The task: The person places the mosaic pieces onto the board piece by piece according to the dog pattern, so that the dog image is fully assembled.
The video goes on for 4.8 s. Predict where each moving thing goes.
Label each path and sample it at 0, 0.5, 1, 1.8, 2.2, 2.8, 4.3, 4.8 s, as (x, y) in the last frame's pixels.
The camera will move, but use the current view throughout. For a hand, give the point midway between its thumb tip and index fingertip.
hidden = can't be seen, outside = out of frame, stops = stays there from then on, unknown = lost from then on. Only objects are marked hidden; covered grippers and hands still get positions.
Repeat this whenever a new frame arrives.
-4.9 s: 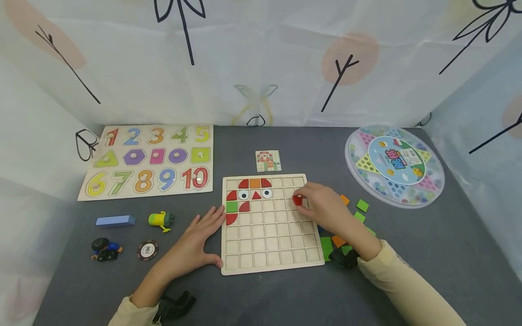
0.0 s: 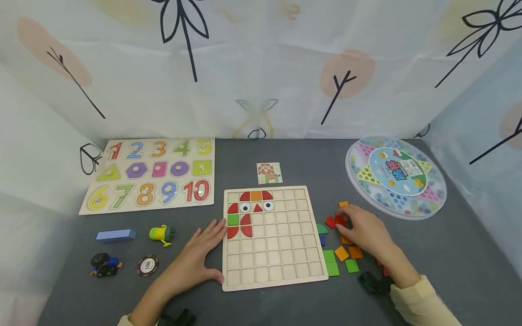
red quarter-circle tile: (340, 220) (283, 214) (270, 216) stops
red quarter-circle tile: (330, 222) (330, 222) (330, 222) (330, 222) (331, 221) (276, 226) (270, 227) (270, 227)
orange square tile: (343, 205) (343, 205) (343, 205) (343, 205) (343, 205) (343, 205) (343, 205) (280, 220)
right hand: (332, 223) (277, 217) (265, 219) (320, 217) (324, 226) (270, 228) (336, 207) (276, 223)

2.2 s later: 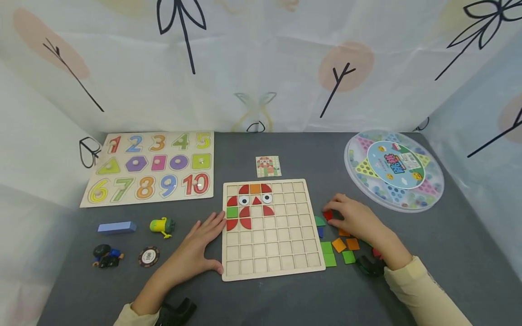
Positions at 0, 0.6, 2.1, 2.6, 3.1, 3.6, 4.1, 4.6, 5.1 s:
red quarter-circle tile: (328, 215) (274, 219) (269, 220) stops
orange square tile: (341, 200) (341, 200) (341, 199) (278, 213) (257, 222) stops
green square tile: (360, 223) (360, 223) (360, 223) (360, 223) (360, 223) (360, 223) (360, 223) (360, 221) (271, 234)
right hand: (322, 219) (269, 221) (334, 201) (274, 216) (252, 226) (287, 217) (353, 221) (353, 222) (267, 234)

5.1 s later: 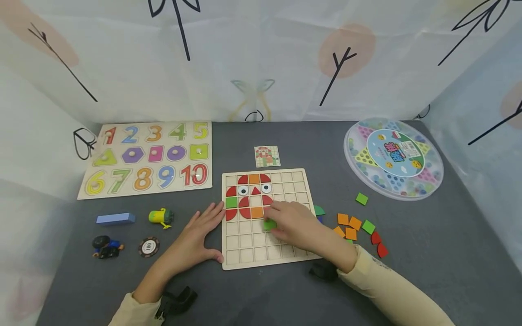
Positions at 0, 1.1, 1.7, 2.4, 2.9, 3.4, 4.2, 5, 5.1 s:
green square tile: (270, 225) (258, 225) stops
green square tile: (325, 237) (325, 237) (327, 235) (260, 240) stops
green square tile: (329, 249) (329, 249) (329, 249) (329, 249) (329, 249) (330, 252) (301, 246) (259, 255) (259, 255)
right hand: (266, 225) (317, 231) (321, 238) (256, 245) (255, 244) (321, 255) (294, 250) (254, 260) (253, 260)

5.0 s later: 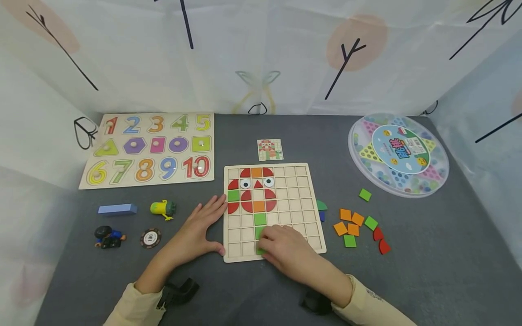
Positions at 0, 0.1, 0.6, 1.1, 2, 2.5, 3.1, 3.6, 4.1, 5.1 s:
orange square tile: (345, 215) (345, 215) (343, 214) (342, 214) (271, 219) stops
orange square tile: (340, 228) (340, 228) (340, 228) (340, 228) (340, 228) (340, 229) (339, 229) (287, 230) (275, 231) (274, 232)
right hand: (255, 254) (255, 254) (317, 221) (331, 214) (262, 222) (290, 221) (334, 231) (281, 231) (269, 232) (350, 219)

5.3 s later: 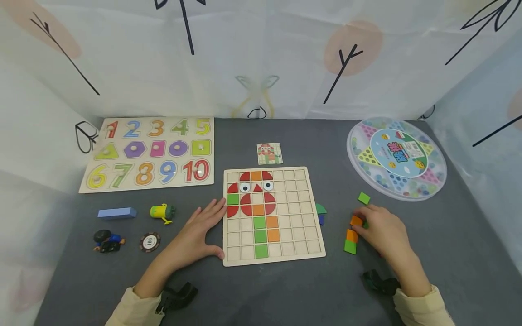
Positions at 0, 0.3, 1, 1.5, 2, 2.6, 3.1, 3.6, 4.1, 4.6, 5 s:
orange square tile: (356, 221) (331, 215) (285, 220) stops
orange square tile: (352, 235) (352, 235) (352, 235) (352, 235) (352, 235) (349, 225) (293, 232) (287, 235) stops
right hand: (350, 223) (324, 218) (279, 221) (308, 223) (345, 235) (340, 227) (284, 233) (278, 237) (298, 227) (342, 212) (313, 208)

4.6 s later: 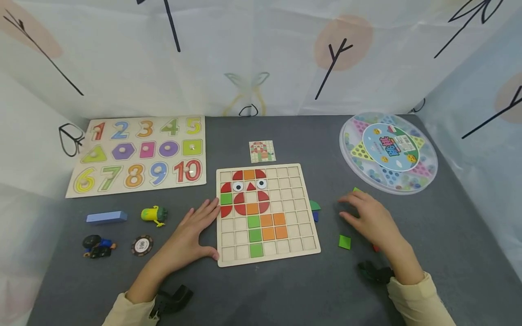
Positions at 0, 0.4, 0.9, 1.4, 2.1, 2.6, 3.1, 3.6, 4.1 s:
dark green quarter-circle tile: (315, 206) (315, 206) (317, 204) (294, 216) stops
green square tile: (364, 221) (364, 221) (364, 221) (364, 221) (364, 221) (364, 221) (363, 219) (335, 218) (296, 231)
right hand: (336, 209) (307, 206) (307, 205) (285, 218) (283, 220) (304, 211) (356, 218) (327, 221) (287, 233)

